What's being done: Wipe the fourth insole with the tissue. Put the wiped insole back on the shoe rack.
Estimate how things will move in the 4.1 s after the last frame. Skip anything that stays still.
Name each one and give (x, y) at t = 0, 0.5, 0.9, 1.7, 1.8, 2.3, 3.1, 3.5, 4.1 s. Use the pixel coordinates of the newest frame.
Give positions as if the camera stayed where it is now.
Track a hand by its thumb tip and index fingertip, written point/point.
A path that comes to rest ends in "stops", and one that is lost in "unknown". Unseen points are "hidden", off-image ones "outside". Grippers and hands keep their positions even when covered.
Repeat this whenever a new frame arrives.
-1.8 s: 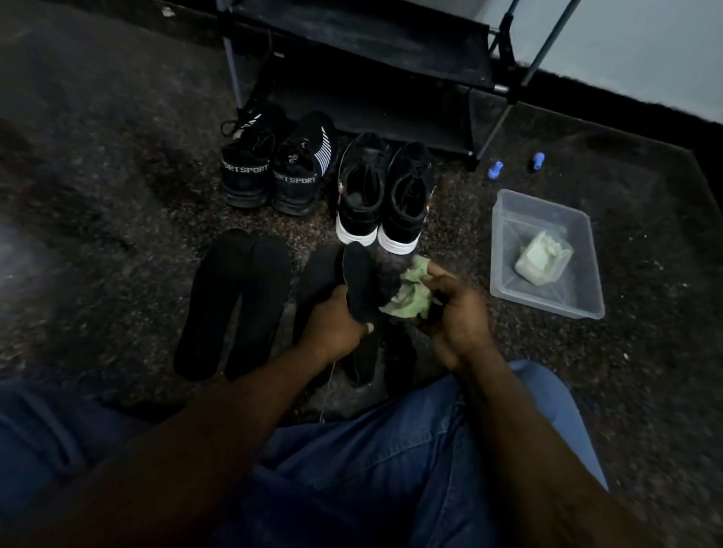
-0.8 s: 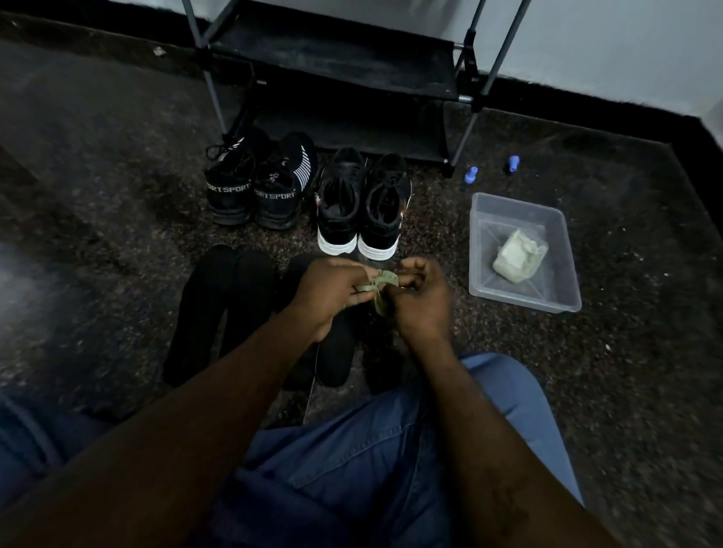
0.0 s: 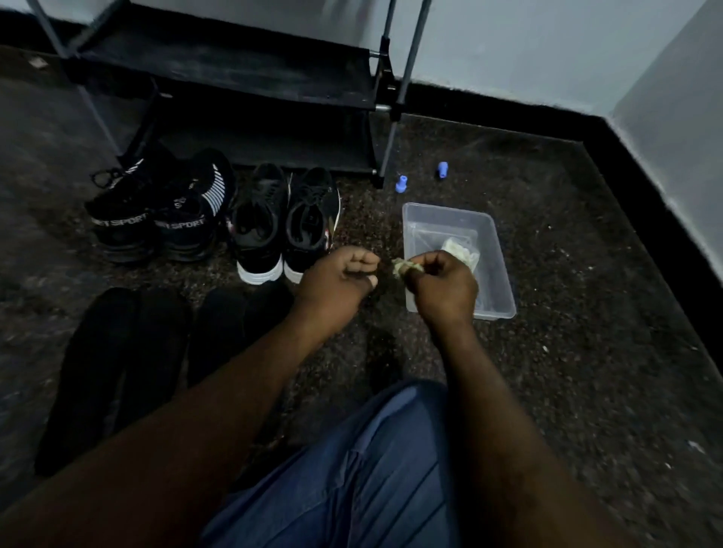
green tissue: (404, 268) (434, 264) (454, 262) stops
black insole: (269, 311) (269, 311) (269, 311) (261, 355) (265, 337) (269, 269) (354, 94) (344, 75) (354, 74)
left hand: (371, 279)/(377, 263) (365, 275)/(373, 269) (278, 307)/(285, 301) (225, 362)/(212, 337) (238, 350)/(227, 335) (256, 283)/(260, 265) (345, 101)/(344, 73) (335, 82)/(318, 44) (346, 107)/(350, 82)
right hand: (402, 267)/(408, 268) (446, 247)/(452, 234) (294, 314)/(294, 310) (267, 362)/(284, 361) (265, 358)/(272, 362) (271, 303)/(275, 300) (360, 127)/(370, 118) (343, 94)/(359, 87) (347, 107)/(356, 104)

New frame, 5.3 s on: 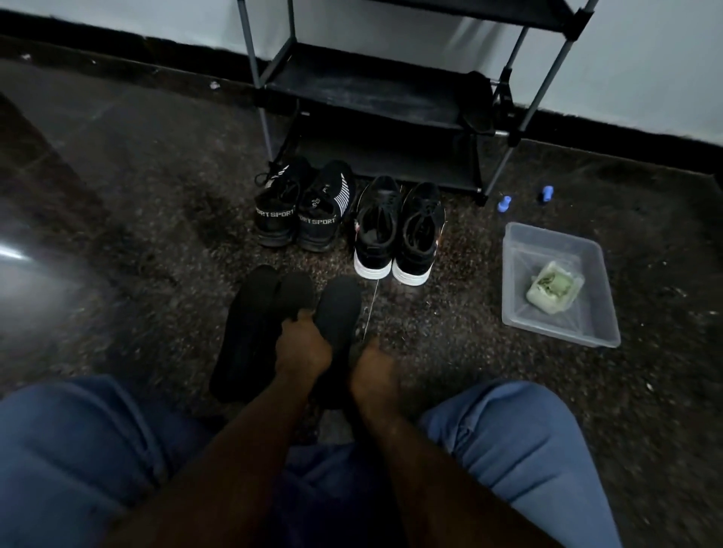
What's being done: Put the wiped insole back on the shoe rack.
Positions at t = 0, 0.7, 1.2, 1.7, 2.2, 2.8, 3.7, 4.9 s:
black insole: (336, 328) (373, 233) (424, 158) (436, 107) (429, 104) (433, 96) stops
black insole: (288, 311) hidden hidden hidden hidden hidden (284, 315) (348, 105)
left hand: (326, 342)/(309, 321) (357, 258)/(364, 227) (413, 184)/(425, 153) (437, 128)/(441, 108) (421, 132)/(415, 104) (385, 163)/(391, 150) (276, 325)/(263, 321) (338, 129)/(341, 108)
right hand: (370, 358)/(370, 346) (371, 298)/(375, 293) (444, 220)/(460, 208) (435, 135)/(444, 129) (423, 125)/(437, 124) (416, 137)/(423, 135) (293, 326)/(315, 320) (347, 138)/(357, 122)

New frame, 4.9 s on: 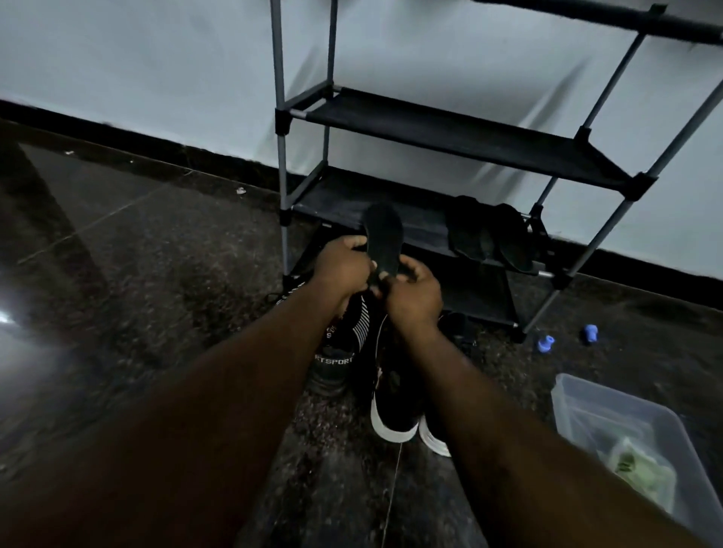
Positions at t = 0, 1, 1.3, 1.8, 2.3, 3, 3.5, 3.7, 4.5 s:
black insole: (383, 243) (385, 211) stops
black insole: (226, 528) (226, 528) (226, 528) (236, 504) (272, 388) (344, 211) (345, 210) stops
left hand: (368, 265)/(374, 243) (337, 280)/(341, 266) (271, 341)/(271, 348) (228, 475)/(217, 461) (255, 373)/(261, 359) (335, 257)/(341, 240) (329, 270)/(321, 247) (321, 276)/(313, 253) (304, 303)/(303, 289)
right hand: (377, 274)/(390, 260) (374, 237)/(391, 224) (308, 335)/(308, 330) (223, 536)/(252, 503) (255, 489)/(267, 472) (336, 273)/(339, 258) (347, 237)/(345, 225) (339, 239)/(354, 216) (324, 240)/(341, 230)

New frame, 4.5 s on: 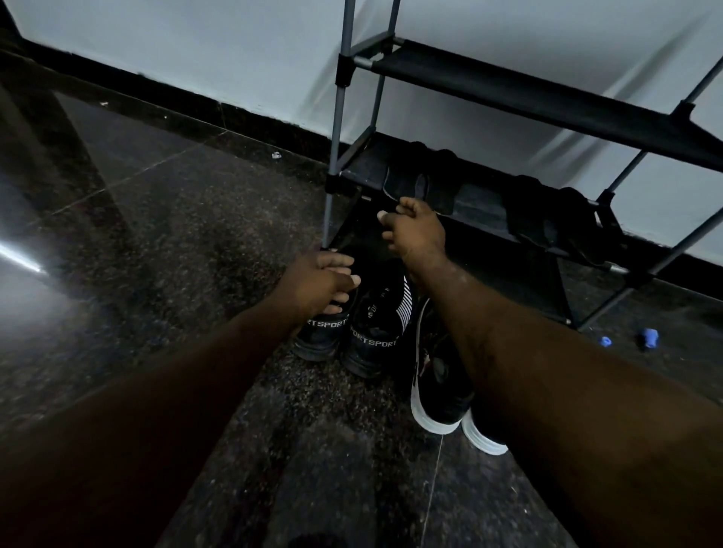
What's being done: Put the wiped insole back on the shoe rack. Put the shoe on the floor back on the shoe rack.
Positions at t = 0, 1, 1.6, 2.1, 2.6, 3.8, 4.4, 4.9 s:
black sport shoe with white stripes: (323, 320) (308, 371) (295, 416) (298, 417) (301, 417) (299, 395) (298, 385) (298, 385)
black sport shoe with white stripes: (381, 319) (381, 351) (371, 394) (371, 394) (373, 410) (380, 406) (375, 411) (401, 421)
left hand: (355, 278)/(353, 263) (316, 395)/(309, 407) (283, 402)/(290, 398) (304, 443)/(306, 435) (300, 420)/(314, 404) (364, 430)/(352, 428) (359, 425)/(347, 419) (382, 387)/(381, 388)
right hand: (379, 211)/(394, 202) (335, 397)/(373, 385) (317, 412)/(302, 375) (320, 422)/(314, 402) (382, 387)/(369, 339) (374, 431)/(388, 417) (389, 398)/(386, 372) (447, 342)/(457, 333)

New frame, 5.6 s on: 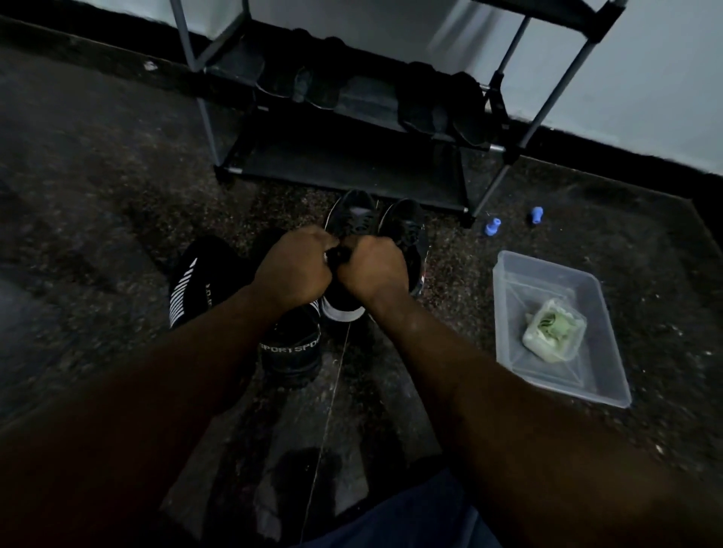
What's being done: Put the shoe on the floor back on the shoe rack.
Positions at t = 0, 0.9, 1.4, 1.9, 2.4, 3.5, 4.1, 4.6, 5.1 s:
black sport shoe with white stripes: (206, 299) (206, 299) (207, 298) (208, 309) (203, 301) hidden outside outside hidden
black sport shoe with white stripes: (285, 316) (285, 316) (276, 300) (277, 305) (266, 289) hidden outside outside hidden
left hand: (322, 262)/(337, 251) (359, 285)/(367, 276) (230, 327)/(214, 319) (212, 378)/(210, 350) (191, 351)/(197, 331) unknown
right hand: (344, 257)/(344, 258) (396, 263)/(400, 259) (253, 373)/(272, 335) (280, 370)/(284, 349) (253, 357)/(257, 328) unknown

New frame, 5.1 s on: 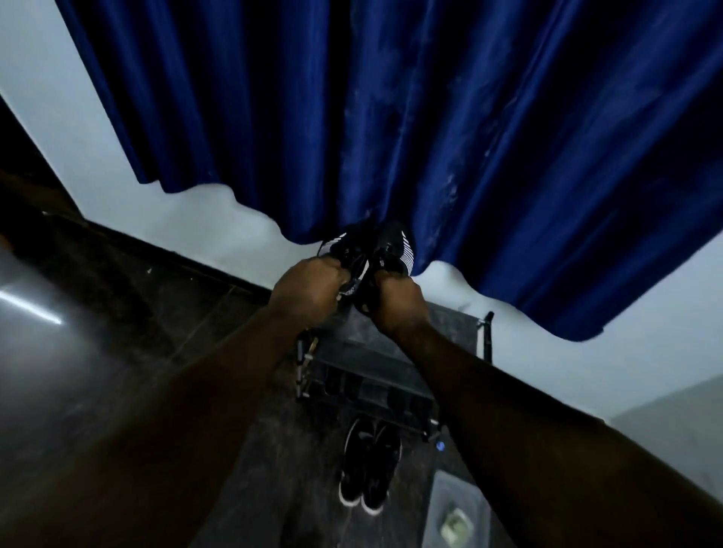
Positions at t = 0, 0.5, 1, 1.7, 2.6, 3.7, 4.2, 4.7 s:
black sport shoe with white stripes: (347, 262) (352, 285) (352, 291) (337, 303) (339, 301) (335, 307) hidden hidden
black sport shoe with white stripes: (390, 262) (397, 294) (388, 308) (373, 316) (374, 313) (366, 316) hidden hidden
left hand: (327, 301)/(334, 295) (345, 324)/(350, 314) (345, 307)/(355, 296) (315, 348)/(327, 334) (334, 331)/(342, 315) (379, 446)/(384, 438) (356, 500)/(358, 493) (354, 504)/(351, 500)
right hand: (365, 303)/(375, 289) (388, 334)/(391, 317) (378, 332)/(384, 327) (357, 340)/(364, 331) (351, 344)/(361, 323) (396, 450)/(398, 439) (373, 516)/(377, 503) unknown

